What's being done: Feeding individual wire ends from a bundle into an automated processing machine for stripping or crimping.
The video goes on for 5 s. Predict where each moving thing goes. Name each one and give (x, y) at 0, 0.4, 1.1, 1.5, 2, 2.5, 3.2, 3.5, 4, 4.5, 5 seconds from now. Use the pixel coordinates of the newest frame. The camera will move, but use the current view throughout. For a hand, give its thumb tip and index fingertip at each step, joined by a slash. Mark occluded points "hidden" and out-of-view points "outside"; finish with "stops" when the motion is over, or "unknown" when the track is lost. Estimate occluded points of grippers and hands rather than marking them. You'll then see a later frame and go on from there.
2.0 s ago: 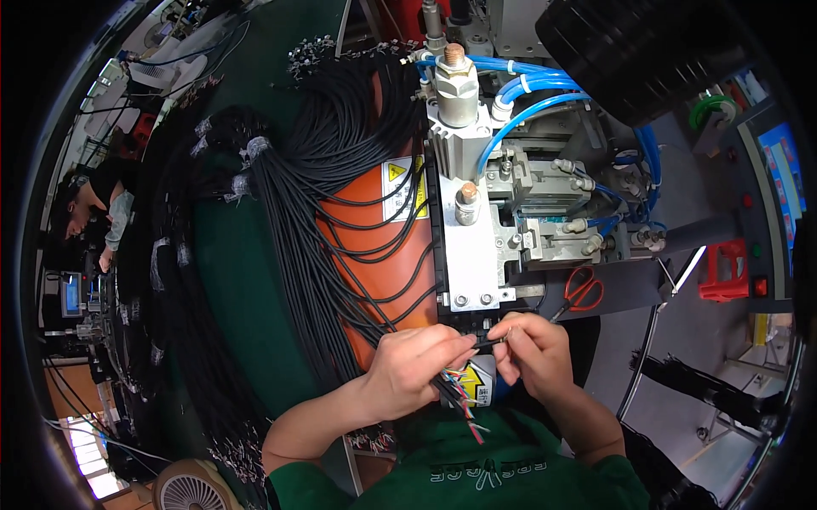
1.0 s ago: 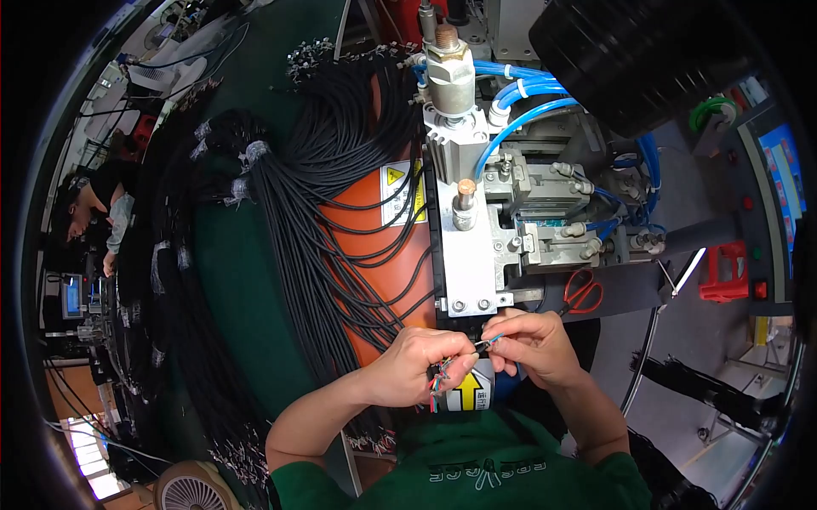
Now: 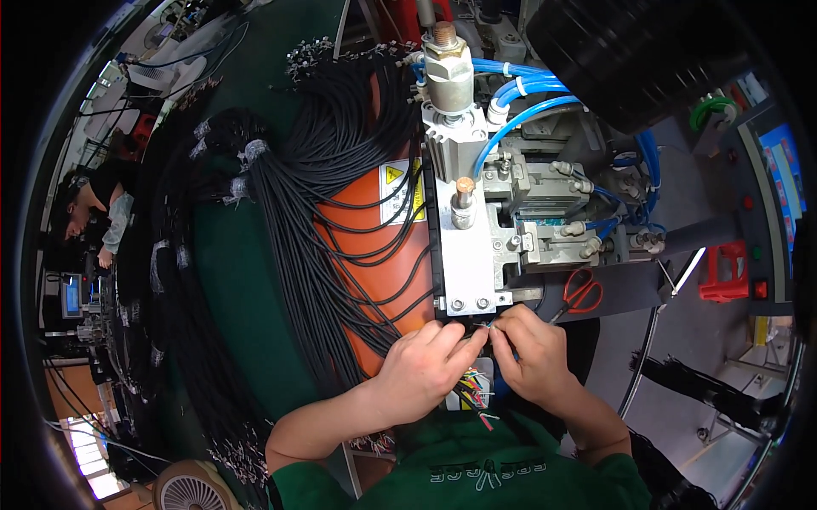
black cable with colored wires: hidden hidden hidden hidden (463, 348) (482, 346) (484, 339) (474, 335) (482, 332) (480, 336) (471, 328)
left hand: (456, 364)/(481, 329) (464, 362)/(477, 330) (438, 362)/(458, 332) (430, 355)/(444, 317) (449, 363)/(460, 335) (468, 363)/(476, 343) (475, 362)/(481, 337) (474, 356)/(473, 337) (464, 359)/(475, 335) (469, 357)/(478, 338) (459, 362)/(471, 331)
right hand: (493, 334)/(498, 329) (496, 329)/(497, 324) (492, 324)/(495, 328) (465, 364)/(455, 345) (477, 355)/(470, 338) (505, 336)/(488, 333) (494, 339)/(492, 326) (488, 344)/(483, 320) (496, 337)/(485, 319) (499, 336)/(488, 328) (496, 335)/(501, 330)

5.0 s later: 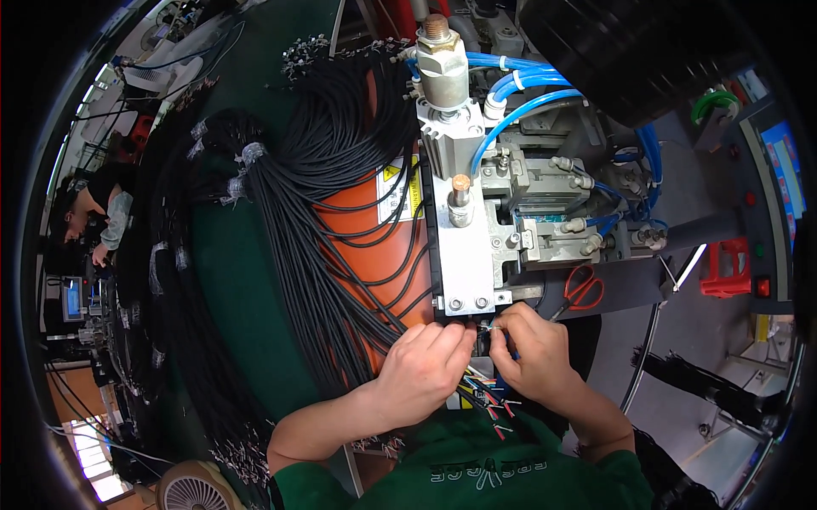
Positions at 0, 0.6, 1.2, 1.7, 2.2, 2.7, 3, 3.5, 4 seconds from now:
bunch of black cables: (355, 306) (354, 307) (354, 307) (337, 302) (346, 303) (356, 300) stops
black cable with colored wires: (471, 326) (469, 326) (464, 322) (449, 322) hidden hidden hidden hidden hidden
black cable with colored wires: hidden hidden hidden hidden (468, 351) (487, 348) (484, 346) (478, 338) (472, 327)
left hand: (459, 361)/(471, 329) (459, 360)/(473, 327) (466, 359)/(474, 332) (428, 354)/(445, 327) (450, 360)/(453, 339) (463, 362)/(470, 343) (464, 369)/(479, 353) (475, 364)/(464, 363) (457, 365)/(479, 329)
right hand: (497, 333)/(501, 328) (494, 330)/(496, 323) (496, 327)/(500, 316) (492, 323)/(497, 319) (489, 356)/(481, 336) (515, 341)/(496, 337) (489, 352)/(492, 337) (497, 337)/(482, 326) (495, 334)/(501, 333)

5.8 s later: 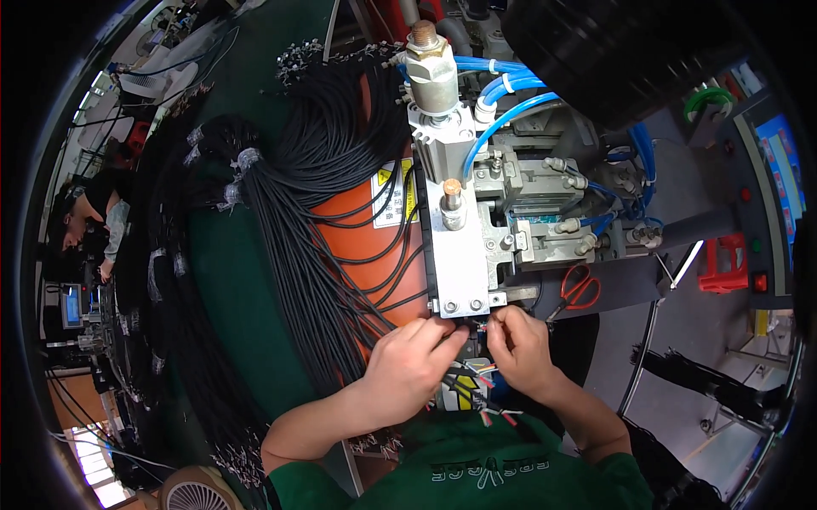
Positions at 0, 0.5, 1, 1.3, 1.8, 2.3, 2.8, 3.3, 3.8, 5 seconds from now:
black cable with colored wires: hidden (453, 359) (459, 344) (469, 336) (485, 344) (471, 340) (474, 339) (472, 335) (465, 328) (467, 326)
left hand: (441, 363)/(466, 333) (433, 350)/(436, 328) (451, 362)/(450, 341) (457, 352)/(456, 332) (464, 366)/(479, 341) (475, 351)/(466, 348) (469, 357)/(466, 347) (459, 359)/(470, 334) (449, 365)/(468, 330) (455, 364)/(474, 331)
right hand: (487, 328)/(491, 324) (478, 366)/(469, 350) (484, 343)/(472, 335) (488, 338)/(477, 327) (491, 338)/(482, 322) (495, 340)/(478, 324) (491, 336)/(491, 330) (489, 338)/(490, 334) (492, 334)/(494, 326) (500, 331)/(495, 316)

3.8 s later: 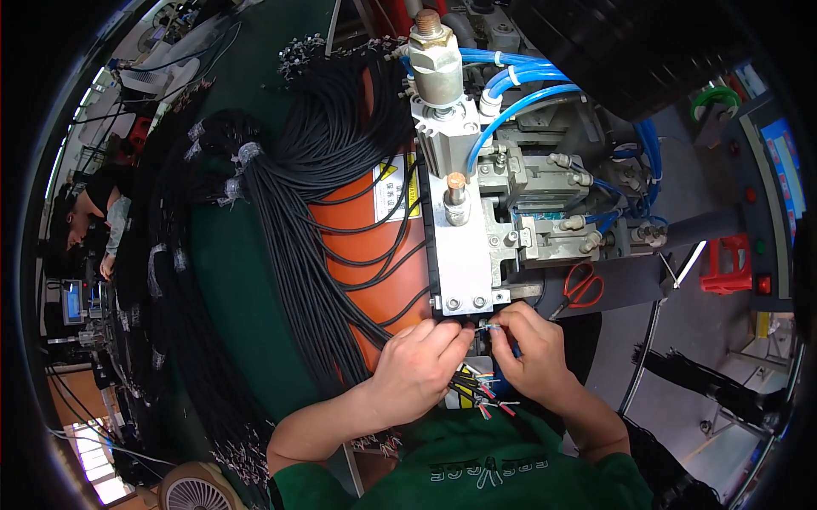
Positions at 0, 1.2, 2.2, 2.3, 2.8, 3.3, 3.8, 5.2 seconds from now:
bunch of black cables: (351, 309) (350, 307) (347, 308) (348, 306) (345, 307) (333, 304) (349, 303) (353, 303)
black cable with colored wires: hidden hidden hidden hidden hidden hidden (477, 350) (472, 329)
left hand: (450, 362)/(471, 327) (457, 361)/(476, 328) (456, 356)/(476, 325) (454, 357)/(476, 326) (453, 356)/(475, 326) (421, 351)/(435, 318) (466, 360)/(465, 346) (457, 360)/(481, 323)
right hand: (494, 331)/(496, 324) (503, 328)/(498, 313) (498, 323)/(498, 319) (499, 325)/(497, 317) (498, 323)/(501, 316) (494, 347)/(498, 326) (492, 356)/(477, 339) (494, 330)/(498, 325)

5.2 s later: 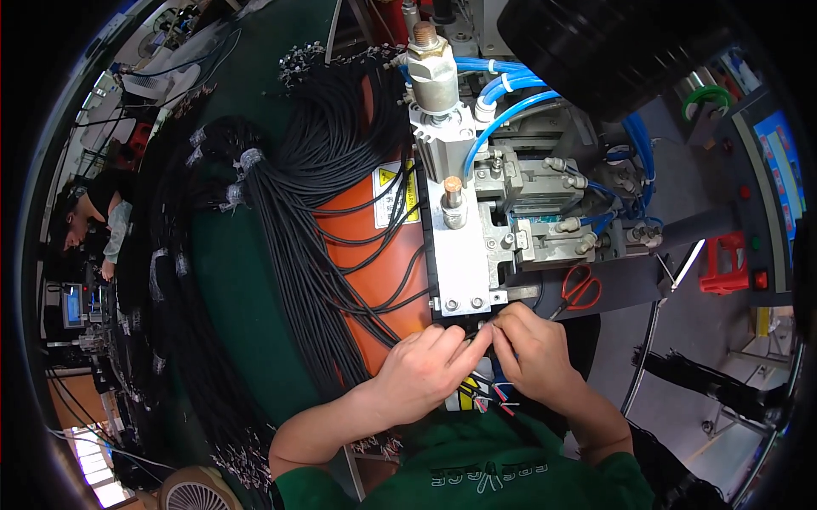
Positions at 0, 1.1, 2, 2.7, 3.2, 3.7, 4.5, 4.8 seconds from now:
black cable with colored wires: hidden hidden (473, 342) (474, 339) (477, 339) (476, 341) (464, 325) (464, 323)
left hand: (457, 363)/(480, 327) (459, 359)/(478, 327) (461, 358)/(461, 342) (478, 358)/(466, 364) (478, 355)/(467, 363) (470, 366)/(470, 359) (457, 367)/(483, 330) (462, 359)/(477, 330)
right hand: (493, 333)/(497, 328) (495, 326)/(498, 318) (494, 353)/(483, 337) (486, 352)/(484, 328) (496, 343)/(482, 330) (491, 339)/(494, 336) (493, 333)/(496, 328) (494, 329)/(498, 321)

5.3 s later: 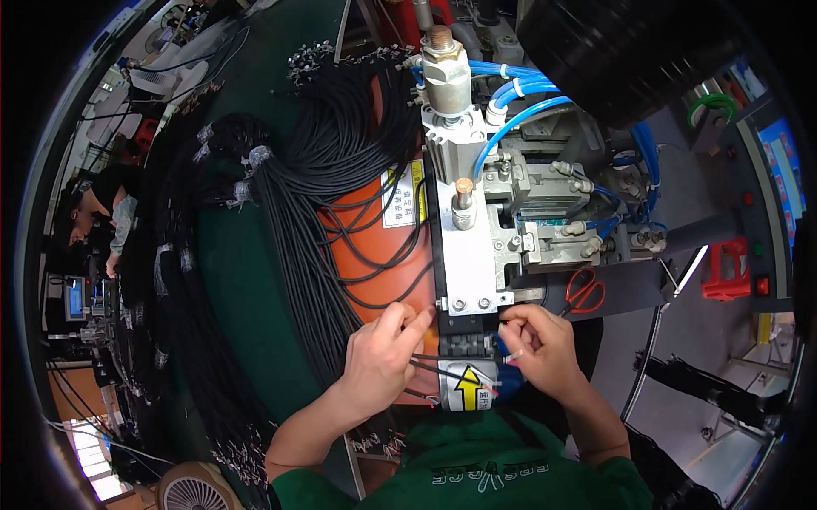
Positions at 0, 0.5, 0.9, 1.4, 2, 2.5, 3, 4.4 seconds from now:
bunch of black cables: (338, 316) (354, 317) (358, 318) (360, 320) (360, 319) (352, 325) (349, 325) (313, 289)
black cable with colored wires: hidden (488, 336) (486, 348) (477, 343) (484, 348) (471, 328) (469, 324) hidden
left hand: (415, 340)/(430, 318) (468, 358)/(477, 333) (481, 361)/(483, 346) (478, 354)/(474, 352) (478, 361)/(476, 356) (460, 361)/(479, 328) (466, 358)/(480, 333) (481, 359)/(486, 345)
right hand: (503, 333)/(506, 325) (512, 338)/(504, 321) (495, 354)/(492, 327) (501, 345)/(487, 331) (496, 341)/(495, 335) (499, 335)/(502, 331) (498, 332)/(502, 326) (488, 361)/(489, 348)

